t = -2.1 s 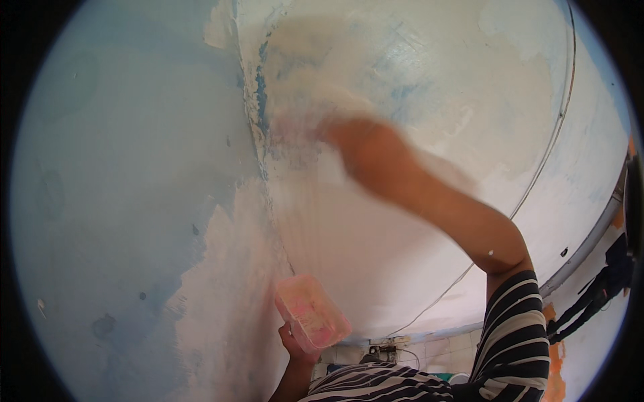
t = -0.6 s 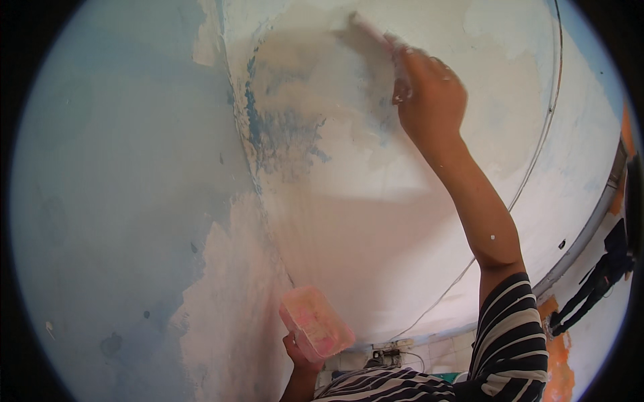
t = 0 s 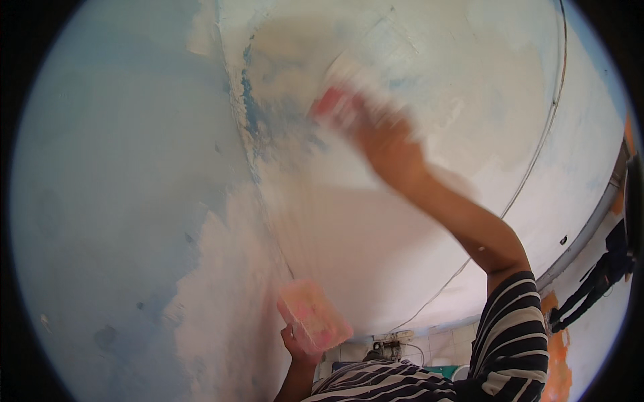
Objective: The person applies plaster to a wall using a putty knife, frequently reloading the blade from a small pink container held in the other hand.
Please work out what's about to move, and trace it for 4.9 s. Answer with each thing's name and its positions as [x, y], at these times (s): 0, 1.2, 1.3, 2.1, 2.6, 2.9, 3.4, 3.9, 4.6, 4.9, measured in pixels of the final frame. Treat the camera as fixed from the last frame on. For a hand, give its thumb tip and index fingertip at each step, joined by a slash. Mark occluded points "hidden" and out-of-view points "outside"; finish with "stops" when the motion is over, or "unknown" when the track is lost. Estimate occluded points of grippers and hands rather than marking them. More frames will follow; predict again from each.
pink plastic container: [314, 317] [316, 315] [315, 317] [316, 315] [316, 318] [320, 317] [331, 317] [326, 306] [328, 265] [324, 267]
red putty knife: [347, 98] [325, 230] [365, 146] [342, 161] [369, 140] [452, 99] [354, 228] [416, 203] [406, 294] [432, 289]
left hand: [289, 324]/[305, 304] [291, 322]/[308, 304] [290, 324]/[307, 304] [291, 318]/[309, 302] [293, 320]/[310, 304] [295, 321]/[314, 306] [307, 320]/[324, 304] [302, 314]/[311, 293] [310, 290]/[316, 265] [301, 302]/[304, 270]
right hand: [365, 128]/[346, 114] [343, 242]/[322, 234] [378, 171]/[359, 149] [351, 181]/[338, 158] [380, 166]/[363, 145] [474, 127]/[469, 103] [372, 245]/[354, 227] [431, 215]/[426, 198] [426, 308]/[416, 297] [440, 296]/[437, 286]

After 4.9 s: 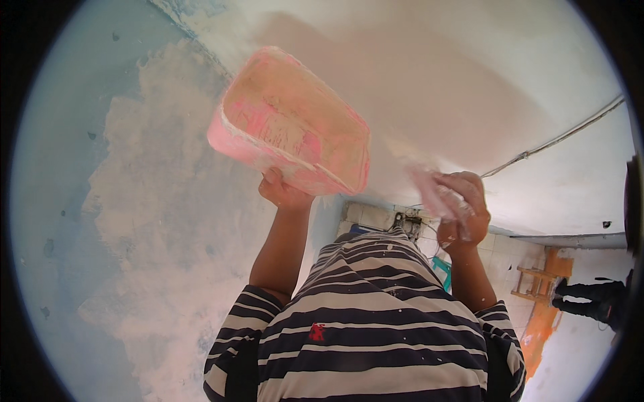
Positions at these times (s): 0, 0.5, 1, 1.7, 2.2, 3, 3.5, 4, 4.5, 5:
pink plastic container: [290, 123] [306, 119] [317, 124] [349, 135] [350, 135] [331, 138] [309, 150] [300, 172] [292, 180] [290, 183]
red putty knife: [431, 191] [445, 155] [442, 163] [423, 177] [410, 192] [395, 196] [404, 160] outside hidden [220, 29]
left hand: [253, 167]/[264, 126] [274, 176]/[279, 118] [277, 170]/[288, 105] [316, 170]/[315, 102] [317, 160]/[323, 115] [295, 172]/[296, 124] [281, 164]/[291, 145] [278, 179]/[279, 155] [270, 188]/[280, 165] [266, 190]/[280, 167]
right hand: [440, 206]/[438, 190] [470, 170]/[483, 147] [467, 173]/[475, 149] [443, 176]/[444, 154] [431, 182]/[425, 161] [419, 188]/[409, 167] [426, 162]/[427, 129] outside outside [238, 25]/[208, 23]

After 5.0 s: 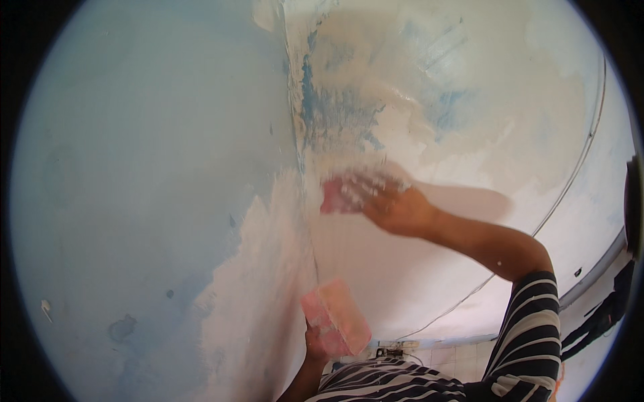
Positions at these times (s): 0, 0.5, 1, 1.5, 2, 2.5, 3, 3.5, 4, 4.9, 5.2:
pink plastic container: [336, 319] [339, 321] [336, 323] [333, 324] [328, 325] [333, 338] [334, 339] [335, 341] [338, 344] [341, 351] [342, 353]
red putty knife: [354, 186] [340, 171] [385, 112] [422, 112] [452, 160] [447, 160] [448, 159] [444, 158] [443, 157] [440, 155] [422, 152]
left hand: [316, 324]/[322, 305] [318, 323]/[326, 309] [315, 327]/[326, 310] [312, 328]/[324, 309] [309, 330]/[320, 308] [312, 345]/[324, 323] [314, 346]/[326, 325] [315, 348]/[326, 326] [316, 353]/[327, 330] unknown
right hand: [367, 189]/[347, 177] [380, 178]/[349, 157] [400, 158]/[373, 128] [427, 154]/[426, 115] [458, 182]/[464, 170] [450, 184]/[461, 172] [450, 182]/[462, 165] [448, 182]/[459, 167] [447, 181]/[456, 164] [445, 179]/[456, 157] [431, 184]/[442, 157]

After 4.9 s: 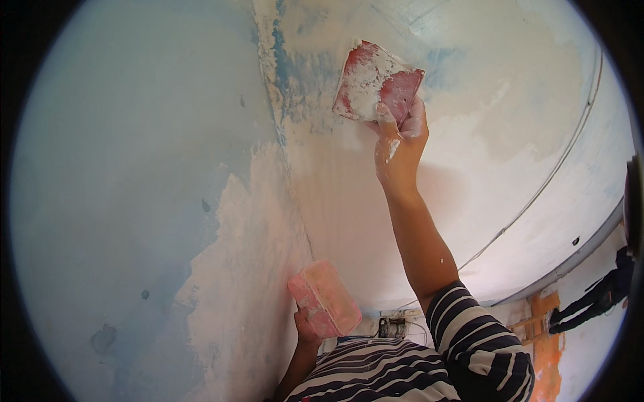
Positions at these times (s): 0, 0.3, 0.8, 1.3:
pink plastic container: [324, 298] [325, 300] [325, 299] [345, 242]
red putty knife: [376, 84] [357, 83] [415, 190] [402, 269]
right hand: [383, 104]/[394, 86] [368, 108]/[379, 86] [426, 204]/[429, 187] [413, 280]/[413, 273]

